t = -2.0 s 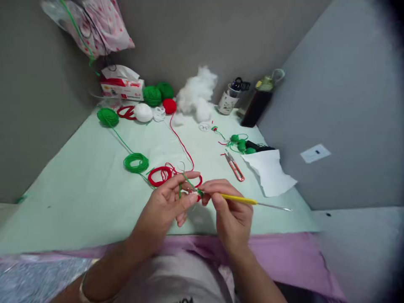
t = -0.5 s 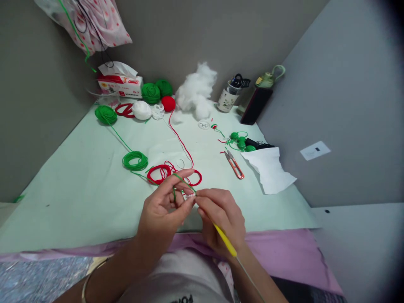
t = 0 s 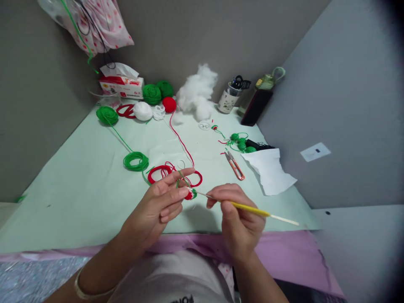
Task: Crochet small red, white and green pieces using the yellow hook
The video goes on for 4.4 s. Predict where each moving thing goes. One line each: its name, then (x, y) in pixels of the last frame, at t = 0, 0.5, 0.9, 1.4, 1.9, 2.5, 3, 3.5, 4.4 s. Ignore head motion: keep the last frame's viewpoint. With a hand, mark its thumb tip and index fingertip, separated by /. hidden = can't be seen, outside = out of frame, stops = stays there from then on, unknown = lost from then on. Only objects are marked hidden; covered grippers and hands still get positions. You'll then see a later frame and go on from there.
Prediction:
yellow crochet hook: (248, 209) (214, 229) (233, 193) (241, 190) (210, 238) (210, 230) (232, 187) (243, 193) (212, 224)
small red, white and green crochet piece: (191, 194) (192, 191) (199, 195) (196, 195) (192, 195) (189, 192) (197, 195) (193, 195) (188, 191)
left hand: (195, 188)/(195, 171) (204, 195)/(199, 173) (204, 191)/(205, 180) (197, 189)/(199, 177) (204, 197)/(198, 173) (198, 187)/(198, 173) (199, 188)/(202, 177) (197, 194)/(197, 178) (201, 191)/(199, 173)
right hand: (221, 199)/(212, 196) (200, 202)/(191, 192) (211, 188)/(204, 188) (224, 187)/(212, 190) (197, 208)/(186, 200) (199, 201)/(188, 191) (214, 185)/(206, 185) (222, 190)/(210, 192) (199, 199)/(188, 191)

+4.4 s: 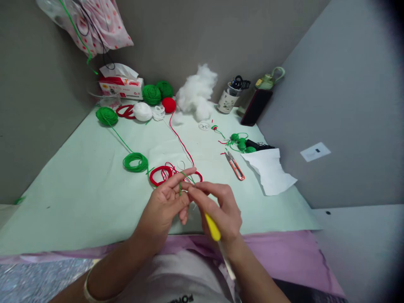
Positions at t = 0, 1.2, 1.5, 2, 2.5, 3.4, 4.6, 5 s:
yellow crochet hook: (212, 226) (243, 209) (209, 232) (231, 204) (232, 190) (237, 217) (238, 186) (243, 203)
right hand: (200, 200)/(188, 192) (219, 201)/(207, 196) (195, 205)/(185, 196) (203, 195)/(193, 188) (210, 186)/(203, 185) (210, 201)/(199, 193) (224, 186)/(210, 189) (219, 197)/(207, 195)

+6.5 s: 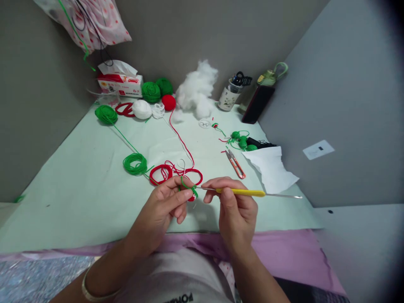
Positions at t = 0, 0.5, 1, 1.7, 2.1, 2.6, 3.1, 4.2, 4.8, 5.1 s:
yellow crochet hook: (242, 192) (233, 196) (237, 184) (243, 212) (217, 224) (236, 186) (237, 217) (234, 198) (233, 193) (236, 183)
left hand: (199, 188)/(193, 187) (203, 193)/(197, 169) (199, 191)/(197, 176) (200, 193)/(198, 176) (203, 191)/(197, 173) (203, 191)/(203, 177) (195, 190)/(194, 176) (203, 193)/(201, 177) (202, 189)/(202, 179) (197, 189)/(199, 180)
right hand: (224, 187)/(213, 187) (210, 192)/(200, 190) (225, 181)/(213, 187) (214, 199)/(203, 193) (199, 202)/(191, 190) (219, 183)/(208, 184) (212, 207)/(198, 198) (211, 191)/(200, 191) (212, 188)/(203, 188) (224, 181)/(211, 185)

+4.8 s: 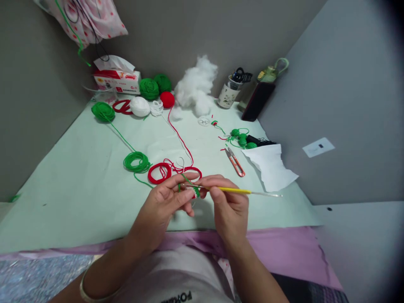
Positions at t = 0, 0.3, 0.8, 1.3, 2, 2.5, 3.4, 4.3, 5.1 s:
yellow crochet hook: (232, 190) (235, 180) (207, 227) (216, 217) (235, 178) (236, 186) (244, 191) (235, 218) (239, 197)
small red, white and green crochet piece: (196, 193) (194, 191) (190, 188) (190, 187) (193, 192) (195, 192) (193, 191) (191, 189) (196, 202)
left hand: (201, 187)/(201, 177) (196, 186)/(198, 177) (199, 190)/(195, 168) (201, 189)/(197, 171) (197, 187)/(198, 177) (199, 187)/(197, 177) (199, 187)/(193, 184) (195, 186)/(191, 184) (203, 199)/(195, 194)
right hand: (211, 185)/(202, 186) (223, 179)/(210, 183) (194, 203)/(184, 194) (199, 196)/(190, 188) (223, 178)/(210, 183) (219, 182)/(208, 181) (226, 186)/(214, 184) (208, 203)/(198, 193) (214, 193)/(208, 190)

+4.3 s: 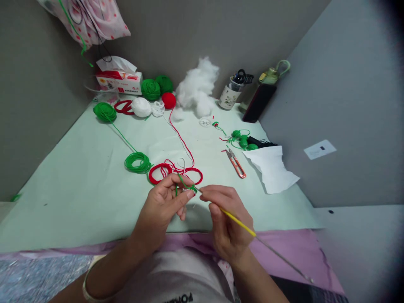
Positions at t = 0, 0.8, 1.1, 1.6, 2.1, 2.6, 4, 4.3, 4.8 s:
yellow crochet hook: (236, 221) (240, 200) (248, 208) (252, 207) (255, 215) (259, 215) (244, 211) (247, 197) (246, 242)
small red, white and green crochet piece: (192, 191) (197, 204) (199, 212) (197, 207) (193, 204) (195, 204) (205, 210) (202, 205) (194, 204)
left hand: (196, 188)/(191, 186) (204, 202)/(195, 196) (208, 209)/(199, 203) (205, 203)/(198, 200) (201, 201)/(196, 195) (202, 201)/(197, 196) (212, 213)/(201, 176) (205, 201)/(200, 179) (205, 204)/(195, 177)
right hand: (208, 205)/(199, 195) (215, 195)/(209, 192) (218, 195)/(211, 195) (223, 200)/(217, 198) (223, 203)/(216, 201) (225, 204)/(218, 203) (212, 204)/(210, 204) (229, 193)/(219, 195) (209, 217)/(198, 213)

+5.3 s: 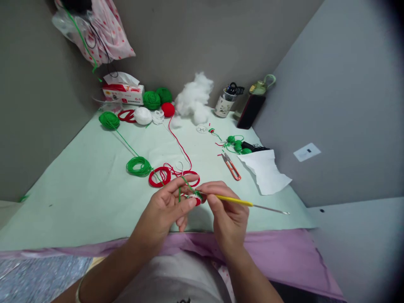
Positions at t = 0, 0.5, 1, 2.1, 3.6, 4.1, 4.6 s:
yellow crochet hook: (233, 200) (228, 197) (239, 197) (231, 197) (216, 231) (231, 192) (243, 210)
right hand: (209, 193)/(201, 193) (208, 191)/(201, 192) (216, 194)/(206, 195) (211, 192)/(204, 193) (202, 204)/(192, 195) (212, 189)/(203, 190) (214, 202)/(202, 201)

